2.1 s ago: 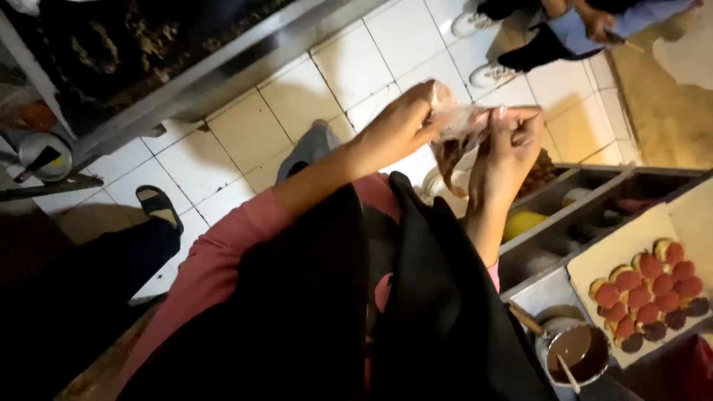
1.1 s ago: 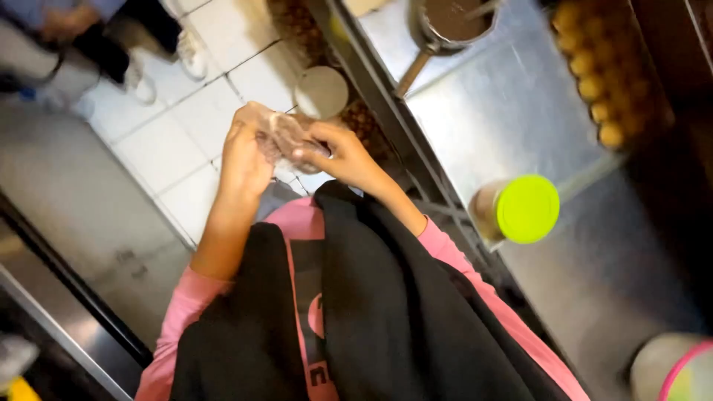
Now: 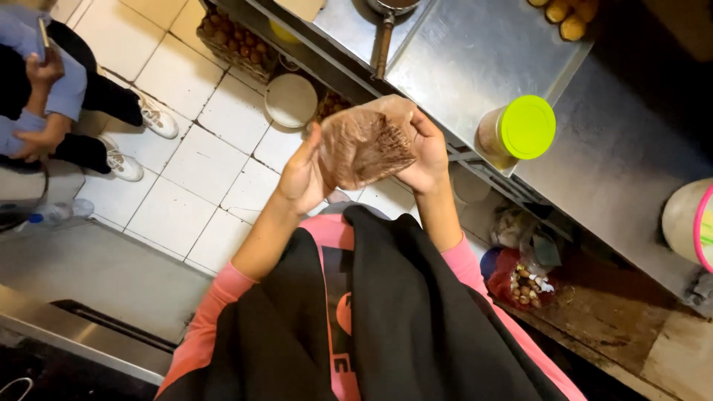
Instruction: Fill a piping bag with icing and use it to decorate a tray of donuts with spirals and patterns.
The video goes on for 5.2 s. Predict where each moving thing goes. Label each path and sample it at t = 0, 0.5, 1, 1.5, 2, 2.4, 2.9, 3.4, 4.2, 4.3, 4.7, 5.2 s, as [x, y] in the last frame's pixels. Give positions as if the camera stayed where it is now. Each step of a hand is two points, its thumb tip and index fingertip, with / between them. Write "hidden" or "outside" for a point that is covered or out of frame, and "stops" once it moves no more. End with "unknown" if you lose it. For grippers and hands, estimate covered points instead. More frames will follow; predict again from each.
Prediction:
clear piping bag with chocolate icing: [365, 143] [334, 133] [401, 44] outside outside outside outside outside outside outside outside outside
metal spoon: outside outside outside outside outside outside outside [408, 12] outside outside outside outside
left hand: [312, 124]/[350, 121] [337, 164]/[324, 124] [380, 52]/[384, 24] outside outside outside outside outside outside outside outside outside
right hand: [412, 110]/[386, 107] [363, 99]/[336, 82] [428, 11]/outside outside outside outside outside outside outside outside outside outside

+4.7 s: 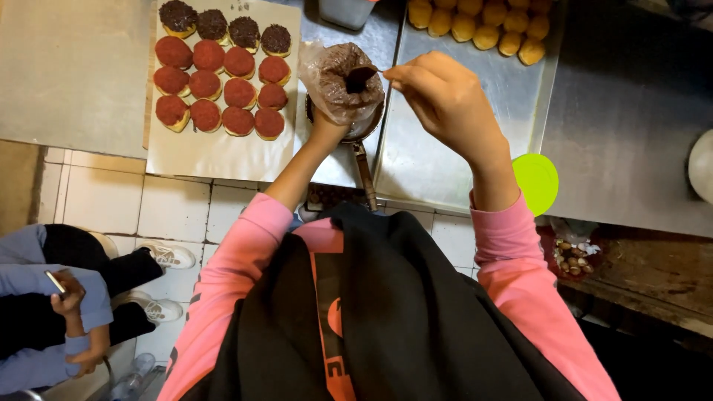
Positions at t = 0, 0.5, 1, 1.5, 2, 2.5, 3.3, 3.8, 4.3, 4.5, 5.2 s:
clear piping bag with chocolate icing: [344, 82] [338, 88] [333, 80] [329, 77] [327, 77] [342, 76] [344, 74] [335, 68] [330, 65] stops
metal spoon: [371, 72] [404, 66] [392, 95] [379, 112] [406, 86] [391, 66] [383, 59] [405, 66] [376, 108] [374, 110] [411, 70]
left hand: [364, 96]/[360, 75] [368, 104]/[359, 80] [350, 99]/[342, 82] [349, 95]/[335, 75] [351, 92]/[336, 69] [365, 92]/[354, 64] [363, 91]/[349, 65] [357, 88]/[343, 66] stops
right hand: [394, 87]/[390, 76] [459, 55]/[445, 55] [411, 97]/[403, 93] [404, 110]/[393, 108] [454, 85]/[441, 83] [427, 54]/[420, 50] [418, 65]/[413, 59] [455, 71]/[442, 68] [391, 106]/[384, 102] [401, 106]/[390, 105] [465, 67]/[452, 66]

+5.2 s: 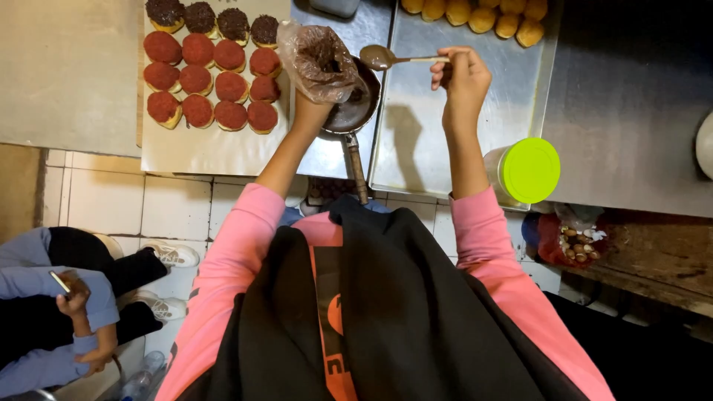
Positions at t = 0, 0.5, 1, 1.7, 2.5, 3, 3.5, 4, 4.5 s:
metal spoon: [401, 59] [357, 46] [352, 27] [351, 31] [352, 53] [372, 47] [384, 52] [375, 91] [364, 122]
left hand: [344, 80]/[331, 61] [346, 81]/[330, 57] [345, 80]/[330, 57] [347, 80]/[333, 57] [351, 81]/[328, 50] [348, 78]/[326, 47] [344, 86]/[326, 66] [334, 82]/[318, 60] [338, 76]/[325, 53]
right hand: [456, 53]/[442, 53] [394, 46]/[388, 40] [392, 50]/[388, 39] [396, 63]/[394, 54] [393, 79]/[388, 69] [416, 80]/[413, 73] [439, 54]/[428, 47] [404, 92]/[396, 88] [368, 45]/[355, 57]

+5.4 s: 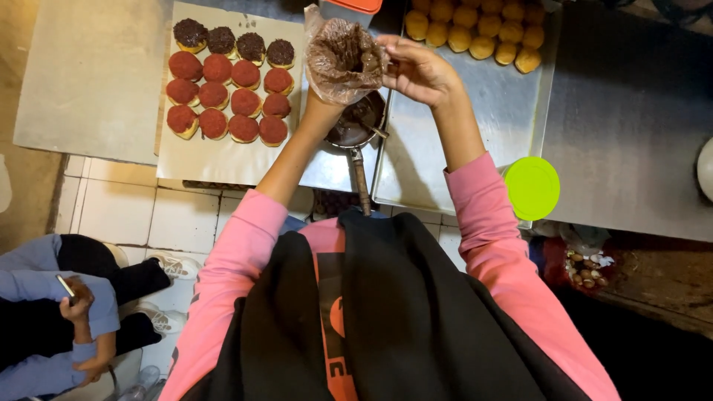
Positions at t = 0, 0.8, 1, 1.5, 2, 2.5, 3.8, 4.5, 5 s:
clear piping bag with chocolate icing: [344, 60] [347, 41] [349, 44] [346, 38] [343, 38] [345, 38] [347, 38] [337, 38] [338, 39]
left hand: [369, 84]/[352, 47] [368, 72]/[338, 30] [373, 70]/[348, 30] [371, 54]/[360, 31] [374, 53]/[359, 23] [349, 45]/[358, 16] [367, 48]/[368, 43] [358, 51]/[358, 42] [353, 47]/[358, 37]
right hand: [391, 46]/[378, 38] [407, 15]/[405, 5] [381, 67]/[392, 34] [372, 56]/[382, 35] [351, 51]/[357, 47] [350, 49]/[358, 31] [387, 17]/[393, 10] [362, 42]/[372, 30] [350, 49]/[360, 44]

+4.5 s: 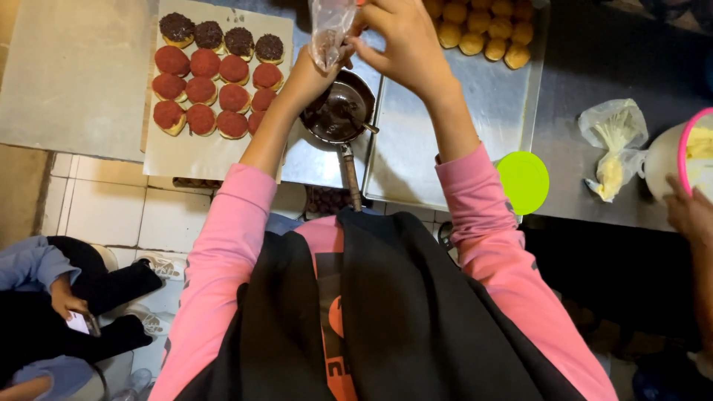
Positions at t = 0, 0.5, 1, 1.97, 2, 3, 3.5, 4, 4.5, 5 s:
clear piping bag with chocolate icing: [330, 39] [330, 40] [335, 32] [348, 41] [348, 42] [371, 57] [406, 69] [363, 78] [365, 75] [368, 72]
left hand: [351, 52]/[350, 42] [345, 48]/[351, 38] [347, 50]/[354, 39] [359, 62]/[356, 34] [359, 63]/[356, 38] [353, 68]/[356, 61] [360, 73]/[369, 60] [362, 83]/[370, 69] [368, 75]/[373, 62] [371, 80]/[370, 69]
right hand: [354, 43]/[364, 31] [343, 50]/[352, 44] unknown

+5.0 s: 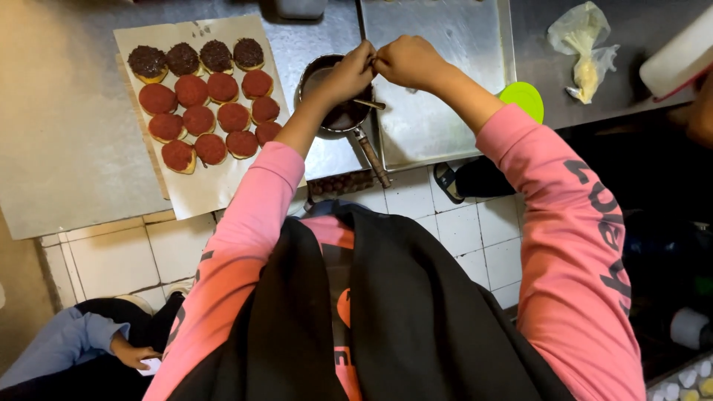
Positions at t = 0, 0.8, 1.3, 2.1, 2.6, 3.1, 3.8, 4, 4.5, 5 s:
clear piping bag with chocolate icing: [373, 62] [387, 72] [381, 90] [410, 127] outside outside outside outside stops
left hand: [375, 68]/[371, 57] [378, 82]/[381, 58] [363, 56]/[364, 62] [384, 84]/[386, 74] [522, 260]/[532, 258] outside outside outside outside outside
right hand: [380, 63]/[385, 64] [389, 60]/[386, 58] [389, 70]/[379, 65] [406, 107]/[388, 99] [521, 282]/[511, 274] outside outside outside outside outside

